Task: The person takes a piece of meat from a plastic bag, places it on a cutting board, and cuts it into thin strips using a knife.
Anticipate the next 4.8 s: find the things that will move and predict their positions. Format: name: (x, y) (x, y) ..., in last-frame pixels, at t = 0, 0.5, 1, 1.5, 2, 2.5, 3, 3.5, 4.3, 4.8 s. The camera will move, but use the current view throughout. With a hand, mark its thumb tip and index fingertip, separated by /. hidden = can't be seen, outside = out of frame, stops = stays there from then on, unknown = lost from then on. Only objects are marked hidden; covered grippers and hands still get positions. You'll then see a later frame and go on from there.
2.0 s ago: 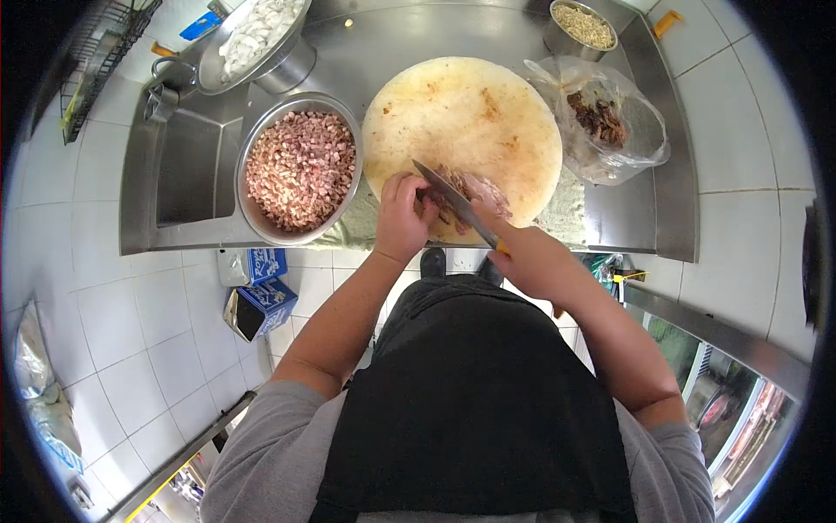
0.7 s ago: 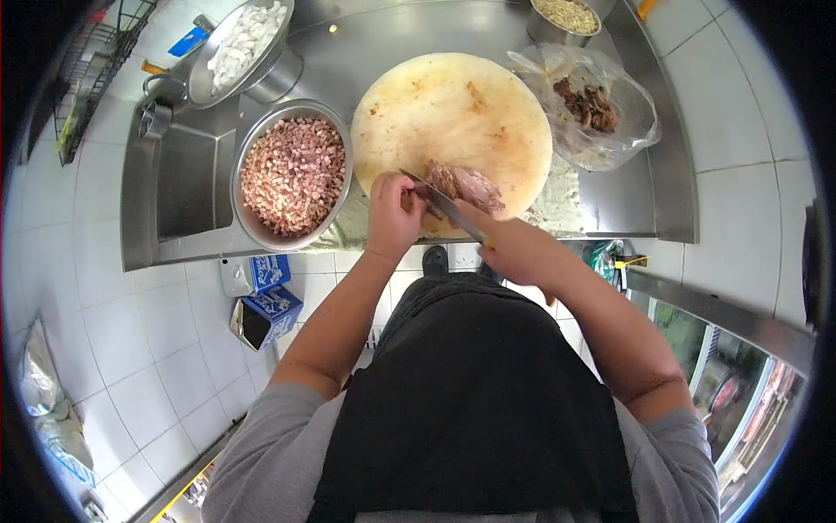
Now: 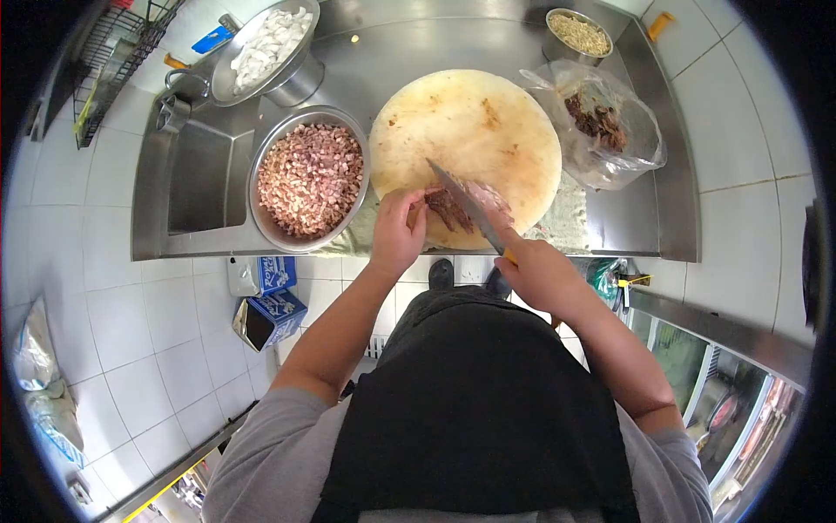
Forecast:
kitchen knife with yellow handle: (483, 225) (481, 234) (475, 228) (515, 214) (530, 228) (536, 222) (536, 220) (521, 213) (505, 200) (514, 213)
piece of cooked meat: (466, 207) (468, 204) (467, 202) (478, 203) (477, 192) (478, 192) (472, 184) stops
left hand: (424, 207)/(420, 194) (427, 204)/(425, 194) (426, 205)/(423, 193) (459, 191)/(449, 161) (491, 210)/(469, 164) (484, 192)/(479, 167) (493, 187)/(491, 179) (492, 186)/(488, 180) (488, 183)/(482, 177) (474, 179)/(474, 173)
right hand: (503, 262)/(494, 208) (507, 276)/(491, 225) (503, 262)/(480, 219) (529, 253)/(525, 201) (544, 274)/(541, 224) (548, 271)/(546, 219) (556, 261)/(538, 209) (540, 256)/(525, 206) (520, 236)/(513, 187) (535, 254)/(518, 200)

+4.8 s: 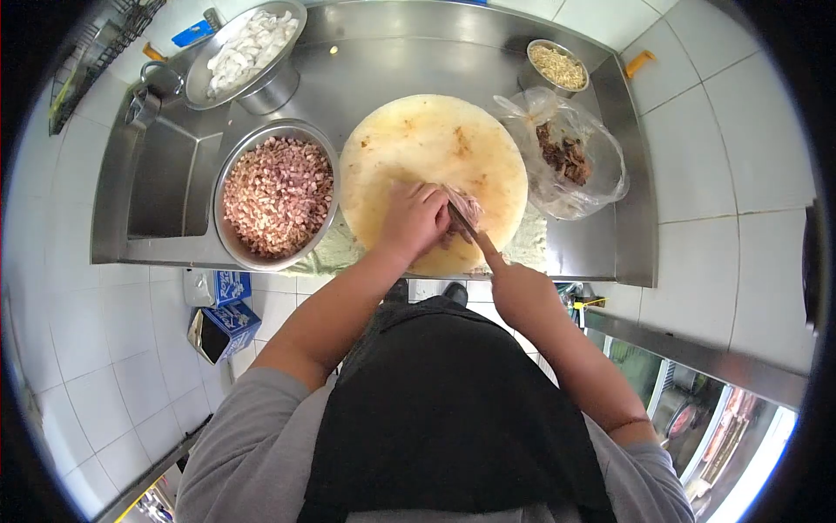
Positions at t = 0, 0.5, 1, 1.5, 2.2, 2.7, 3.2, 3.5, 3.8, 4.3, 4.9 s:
kitchen knife with yellow handle: (481, 243) (479, 246) (468, 239) (465, 239) (464, 243) (465, 243) (451, 225) (461, 243) (445, 222) (458, 245) (463, 256)
left hand: (442, 207)/(442, 202) (443, 206)/(440, 200) (438, 207)/(436, 202) (431, 210)/(429, 203) (428, 207)/(425, 201) (421, 209)/(416, 204) (421, 212)/(416, 208) (421, 210)/(416, 201) (420, 213)/(416, 203) stops
right hand: (499, 283)/(486, 231) (493, 282)/(482, 229) (483, 276)/(471, 227) (485, 280)/(474, 224) (486, 288)/(468, 235) (487, 289)/(471, 235) (466, 263)/(455, 216) (485, 290)/(470, 234) (461, 258)/(447, 212) (482, 290)/(464, 236) (483, 299)/(473, 247)

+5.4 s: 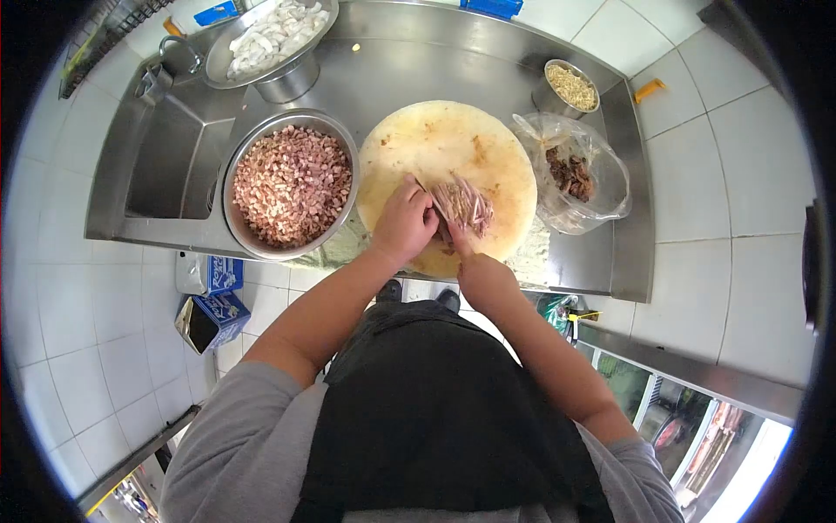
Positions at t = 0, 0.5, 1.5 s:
kitchen knife with yellow handle: (453, 230) (477, 253) (456, 232)
left hand: (431, 212)/(426, 208) (416, 194)/(414, 185) (419, 210)/(414, 204)
right hand: (463, 268)/(459, 222) (495, 297)/(488, 246) (479, 271)/(461, 221)

